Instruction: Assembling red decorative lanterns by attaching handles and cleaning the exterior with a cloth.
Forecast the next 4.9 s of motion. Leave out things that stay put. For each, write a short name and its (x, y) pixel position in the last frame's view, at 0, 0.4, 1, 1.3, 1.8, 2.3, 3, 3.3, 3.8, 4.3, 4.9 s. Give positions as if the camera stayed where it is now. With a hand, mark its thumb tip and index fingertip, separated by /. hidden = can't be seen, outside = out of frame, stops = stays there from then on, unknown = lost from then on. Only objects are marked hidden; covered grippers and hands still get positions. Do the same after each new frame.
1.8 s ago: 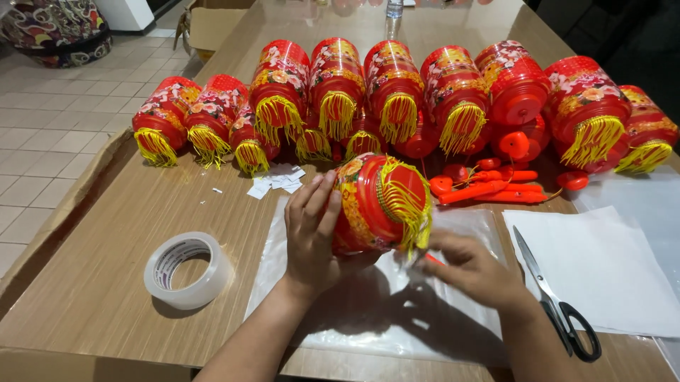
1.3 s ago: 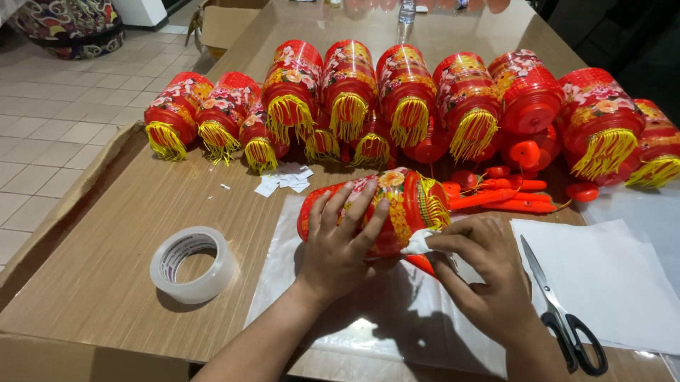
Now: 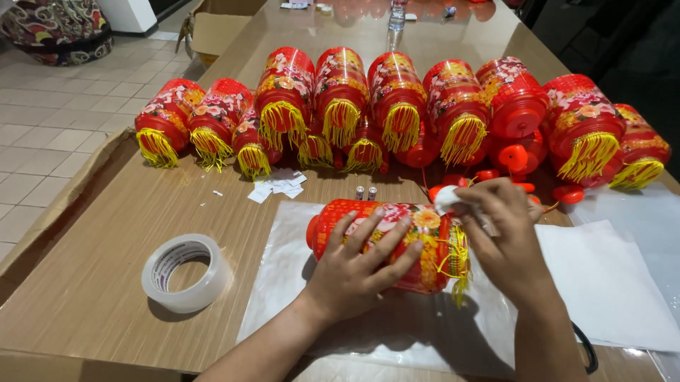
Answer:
red floral lantern with yellow tassels: (387, 245) (364, 228) (361, 219) (362, 227) (363, 224) (367, 228) (358, 208) (369, 219) (374, 228) (379, 231) (379, 232)
small white wiping cloth: (449, 199) (423, 216) (409, 231) (416, 215) (408, 220) (406, 225) (424, 221) (440, 204) (445, 209) stops
left hand: (399, 269)/(417, 242) (395, 256)/(394, 220) (393, 258)/(382, 206) (387, 262)/(393, 213) (384, 262)/(385, 203) (391, 266)/(389, 205) (384, 244)/(360, 187) (393, 259)/(379, 204) (398, 266)/(389, 211) (402, 274)/(391, 214) (402, 276)/(393, 216)
right hand: (458, 213)/(454, 195) (432, 236)/(423, 218) (423, 246)/(415, 226) (425, 235)/(420, 216) (414, 241)/(410, 225) (413, 243)/(409, 230) (432, 236)/(431, 227) (443, 219)/(443, 203) (448, 216)/(447, 208) stops

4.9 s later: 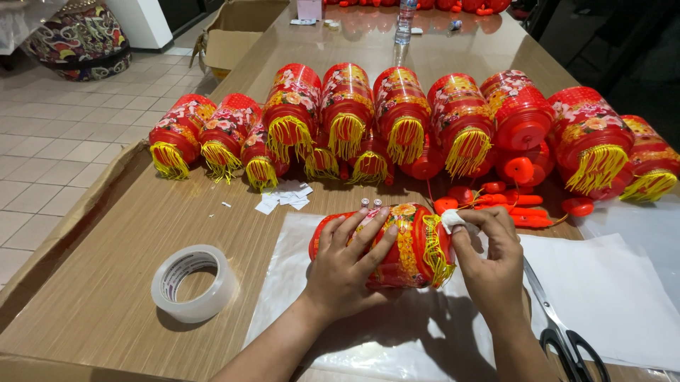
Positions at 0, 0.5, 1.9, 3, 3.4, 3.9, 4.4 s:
red floral lantern with yellow tassels: (382, 246) (382, 246) (370, 235) (369, 228) (365, 226) (369, 237) (373, 236)
small white wiping cloth: (453, 221) (453, 220) (433, 226) (443, 228) (433, 229) (443, 217) (442, 218)
left hand: (406, 290)/(396, 230) (406, 291)/(396, 229) (396, 277)/(389, 217) (396, 270)/(369, 204) (390, 267)/(365, 204) (397, 280)/(384, 217) (401, 280)/(384, 215)
right hand: (456, 228)/(453, 219) (456, 228)/(453, 217) (436, 242)/(434, 229) (449, 240)/(441, 230) (434, 245)/(430, 236) (445, 229)/(443, 216) (446, 231)/(443, 219)

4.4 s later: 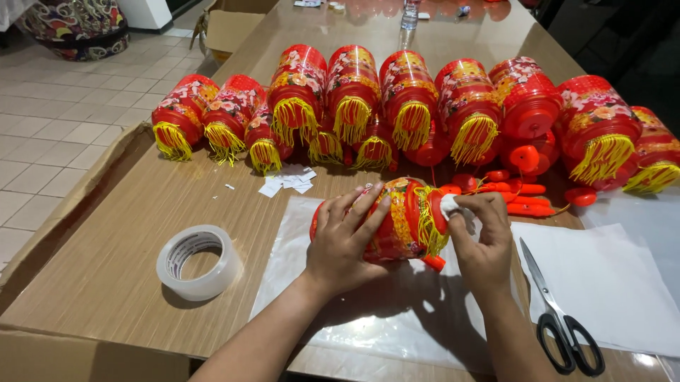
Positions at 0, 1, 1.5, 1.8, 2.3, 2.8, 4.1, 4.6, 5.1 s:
red floral lantern with yellow tassels: (380, 221) (377, 218) (371, 211) (370, 209) (375, 207) (342, 195) (371, 201) (374, 211) (369, 211)
small white wiping cloth: (449, 205) (454, 202) (452, 208) (436, 214) (440, 223) (437, 226) (435, 266) (443, 260) (450, 227)
red plastic stick handle: (432, 261) (432, 261) (432, 261) (432, 261) (432, 261) (417, 240) (396, 269) hidden hidden
left hand: (406, 266)/(392, 200) (400, 260)/(389, 196) (396, 253)/(379, 188) (390, 247)/(375, 185) (394, 246)/(366, 181) (333, 212)/(292, 165) (315, 189)/(293, 174) (408, 284)/(401, 211) (398, 247)/(397, 204)
right hand: (453, 217)/(450, 206) (459, 217)/(457, 203) (458, 220)/(452, 208) (438, 231)/(431, 220) (434, 232)/(433, 220) (436, 234)/(437, 224) (440, 236)/(418, 210) (451, 213)/(407, 216) (466, 190)/(426, 202)

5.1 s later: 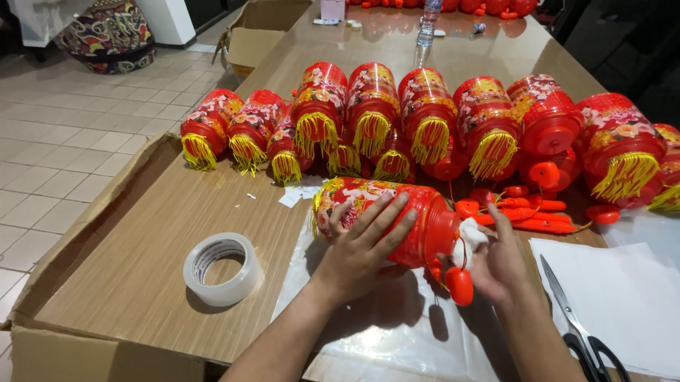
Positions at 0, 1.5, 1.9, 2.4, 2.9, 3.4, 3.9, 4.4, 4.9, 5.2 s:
red floral lantern with yellow tassels: (389, 222) (384, 237) (383, 237) (385, 235) (391, 234) (407, 229) (399, 232) (405, 251) (382, 289) (364, 286)
small white wiping cloth: (469, 240) (438, 229) (467, 225) (456, 241) (463, 237) (481, 228) (463, 233) (475, 229) (448, 267) (432, 267)
left hand: (416, 259)/(418, 215) (416, 280)/(406, 207) (413, 278)/(406, 206) (413, 274)/(404, 202) (415, 275)/(404, 202) (427, 277)/(407, 200) (406, 286)/(411, 221) (403, 299)/(414, 243) (383, 316)/(384, 294) (362, 340)/(357, 271)
right hand: (485, 203)/(444, 214) (431, 252)/(434, 237) (467, 242)/(479, 224) (458, 244)/(466, 231) (468, 245)/(473, 237) (482, 236)/(490, 230) (470, 241)/(470, 230) (484, 233)/(484, 223) (453, 278)/(454, 269) (438, 270)/(436, 265)

